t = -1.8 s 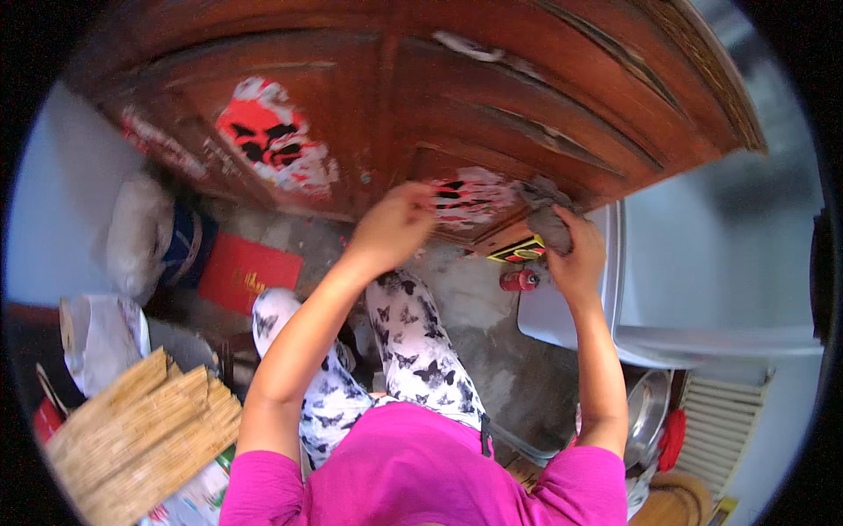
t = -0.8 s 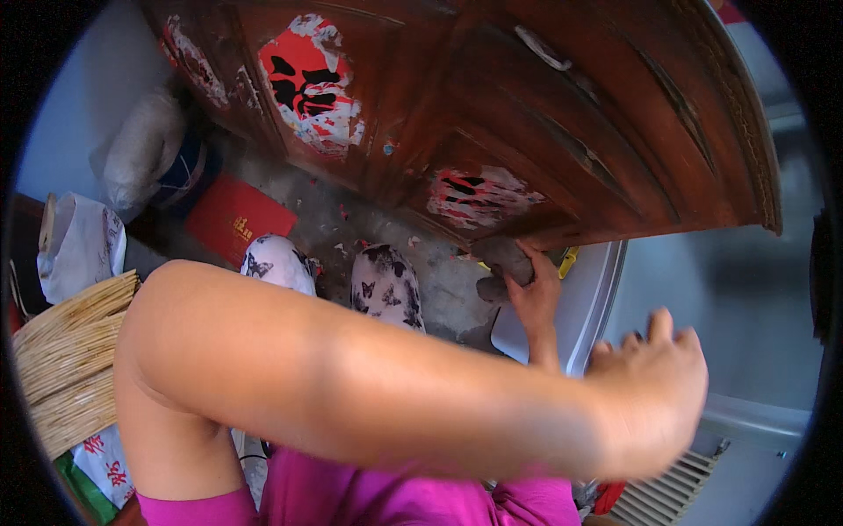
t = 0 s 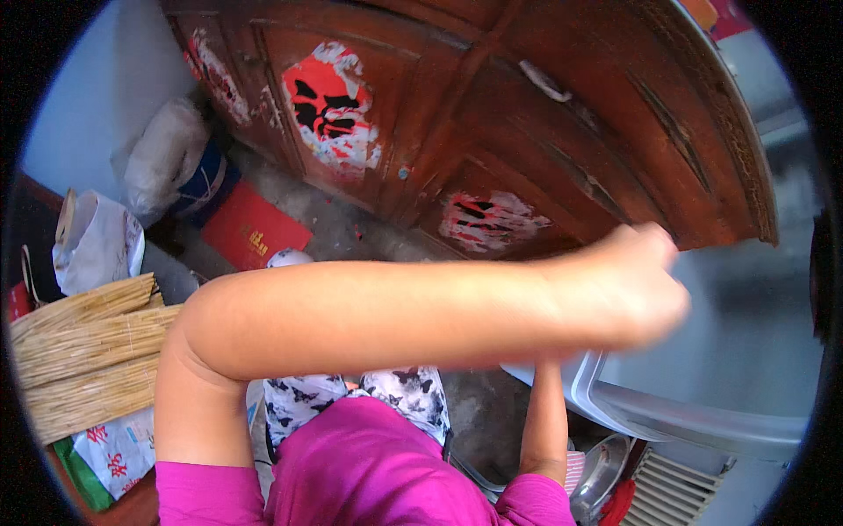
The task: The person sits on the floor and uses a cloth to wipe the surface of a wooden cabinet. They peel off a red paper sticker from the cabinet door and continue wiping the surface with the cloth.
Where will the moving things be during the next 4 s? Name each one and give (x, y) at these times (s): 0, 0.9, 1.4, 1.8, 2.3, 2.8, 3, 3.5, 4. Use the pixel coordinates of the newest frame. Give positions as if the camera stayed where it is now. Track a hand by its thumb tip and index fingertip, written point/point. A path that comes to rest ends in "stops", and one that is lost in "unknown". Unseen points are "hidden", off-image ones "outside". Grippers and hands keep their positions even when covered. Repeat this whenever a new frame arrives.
gray cloth: (521, 279) (543, 258) (454, 225) (461, 67) (559, 155) (243, 22) (356, 38) (219, 22) (383, 49)
left hand: (659, 305)/(656, 279) (465, 203)/(478, 220) (460, 219)/(459, 199) (486, 92)/(483, 45) (529, 194)/(554, 171) (260, 25)/(241, 21) (395, 66)/(365, 30) (246, 27)/(219, 13) (377, 57)/(397, 30)
right hand: (527, 289)/(545, 273) (582, 259)/(575, 240) (611, 255)/(625, 245) unknown

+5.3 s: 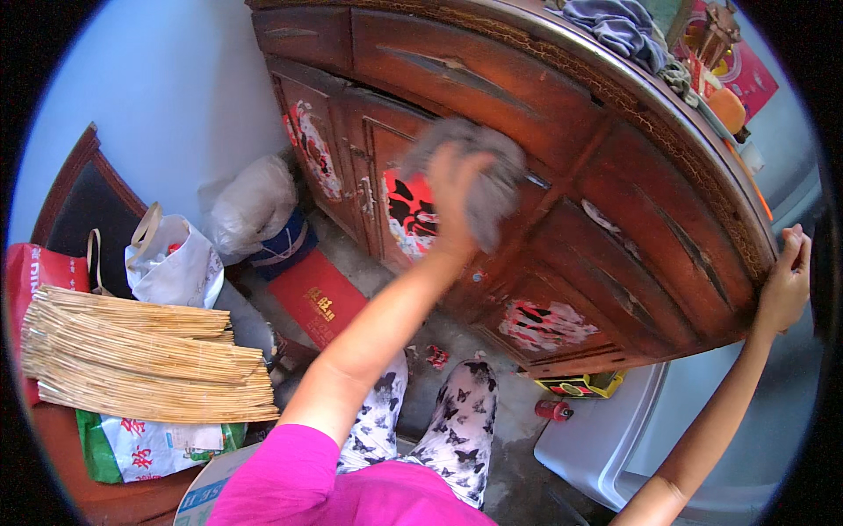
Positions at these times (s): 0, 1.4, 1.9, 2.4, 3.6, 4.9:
gray cloth: (472, 171) (368, 136) (488, 205) (419, 160) (492, 294) (473, 298)
torn red paper sticker with black character: (411, 210) (411, 210) (411, 210) (411, 210) (411, 210) (434, 211)
left hand: (484, 183)/(483, 158) (377, 151)/(361, 119) (478, 207)/(496, 193) (423, 172)/(412, 140) (481, 321)/(490, 255) (418, 185)/(396, 168)
right hand: (792, 234)/(791, 230) (790, 238)/(790, 234) (787, 236)/(784, 234) (793, 234)/(793, 230) (502, 285)/(485, 275) (476, 287)/(476, 281)

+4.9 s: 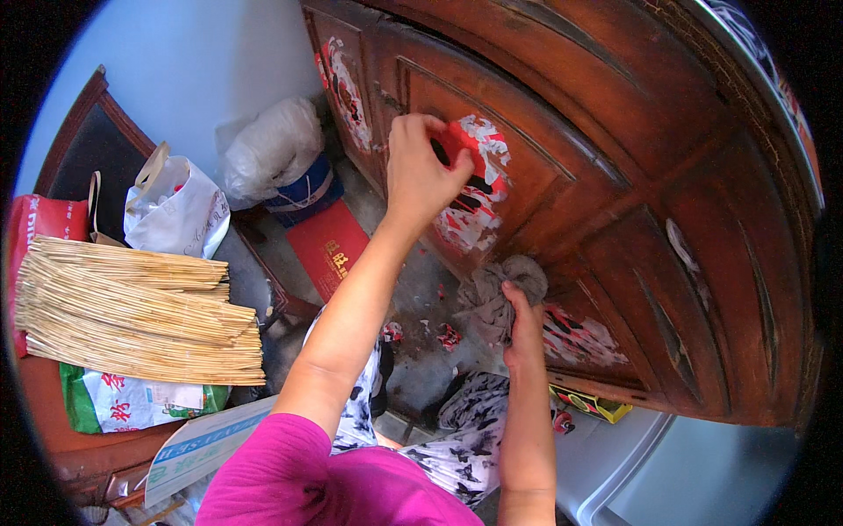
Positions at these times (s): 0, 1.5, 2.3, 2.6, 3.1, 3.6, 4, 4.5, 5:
gray cloth: (501, 293) (491, 294) (493, 294) (489, 292) (489, 291) (489, 292) (487, 291) stops
left hand: (459, 148)/(435, 123) (445, 139)/(435, 139) (441, 136)/(431, 136) (439, 147)/(429, 143) (446, 144)/(436, 138) (447, 148)/(438, 141) (450, 149)/(437, 142) (451, 148)/(438, 141) (458, 156)/(447, 147)
right hand: (507, 283)/(508, 272) (495, 282)/(499, 270) (496, 281)/(499, 271) (491, 280)/(497, 268) (492, 281)/(496, 269) (490, 280)/(498, 264) (487, 278)/(495, 267) stops

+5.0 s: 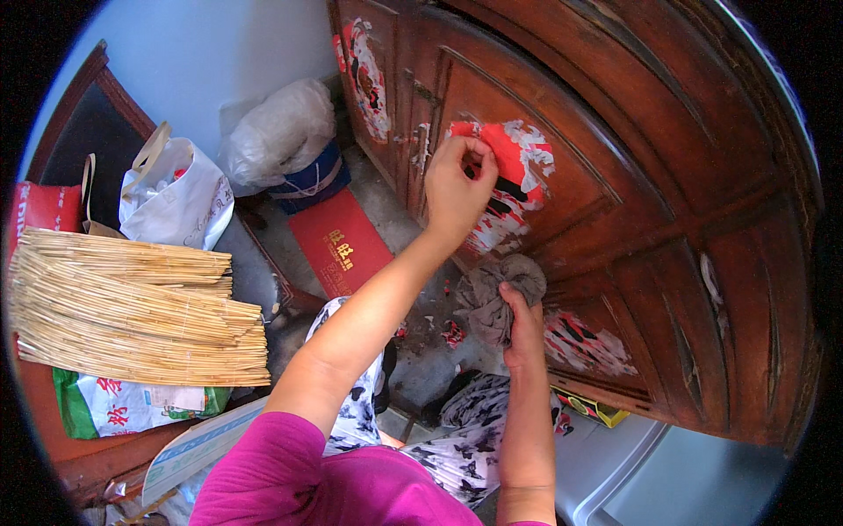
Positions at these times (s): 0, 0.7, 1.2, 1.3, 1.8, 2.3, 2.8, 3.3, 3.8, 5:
gray cloth: (501, 295) (502, 294) (502, 297) (502, 296) (504, 297) (506, 298) (508, 294) (523, 285) stops
torn red paper sticker with black character: (506, 183) (503, 183) (500, 183) (500, 183) (500, 182) (499, 182) (495, 182) stops
left hand: (488, 157)/(478, 147) (484, 146)/(474, 145) (480, 143)/(464, 134) (478, 143)/(463, 134) (476, 145)/(460, 137) (478, 141)/(464, 148) (462, 146)/(459, 153) (477, 229)/(470, 219) (473, 148)/(462, 142) (471, 143)/(470, 144)
right hand: (505, 282)/(510, 269) (504, 283)/(509, 269) (505, 286)/(512, 271) (506, 287)/(511, 272) (506, 287)/(513, 273) (510, 288)/(517, 274) (513, 280)/(517, 270) (533, 273)/(529, 263) stops

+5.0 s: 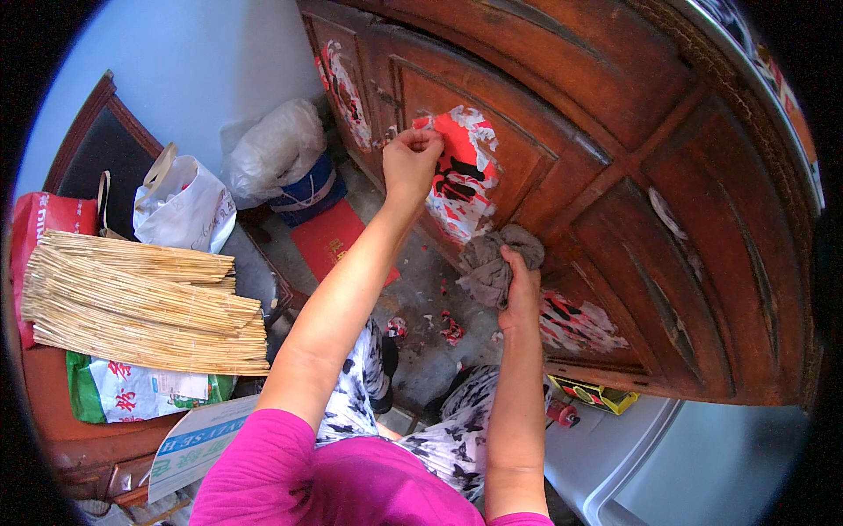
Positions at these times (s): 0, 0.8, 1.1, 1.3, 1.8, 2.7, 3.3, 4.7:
left hand: (438, 138)/(437, 140) (439, 144)/(427, 141) (437, 139)/(429, 145) (439, 145)/(427, 153) (433, 204)/(422, 207) (474, 148)/(450, 137) (471, 144)/(451, 134) (468, 142)/(439, 126)

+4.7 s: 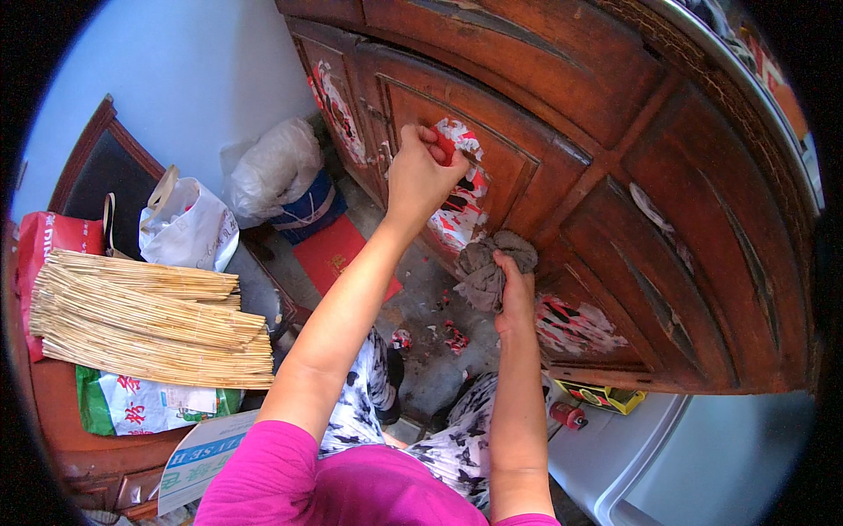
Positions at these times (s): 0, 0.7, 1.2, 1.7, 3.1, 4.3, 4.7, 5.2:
gray cloth: (494, 268) (491, 268) (504, 279) (510, 285) stops
torn red paper sticker with black character: (461, 184) (456, 180) (438, 169) (441, 172) (445, 178) (442, 169) stops
left hand: (456, 152)/(428, 139) (448, 166)/(428, 158) (451, 206)/(442, 206) (467, 201)/(474, 219) (451, 233)/(436, 236) (466, 229)/(464, 215) (467, 226)/(474, 217) (471, 233)/(476, 221)
right hand: (497, 251)/(498, 243) (493, 256)/(494, 246) (506, 269)/(509, 259) (513, 273)/(515, 266) (514, 272)/(518, 264) stops

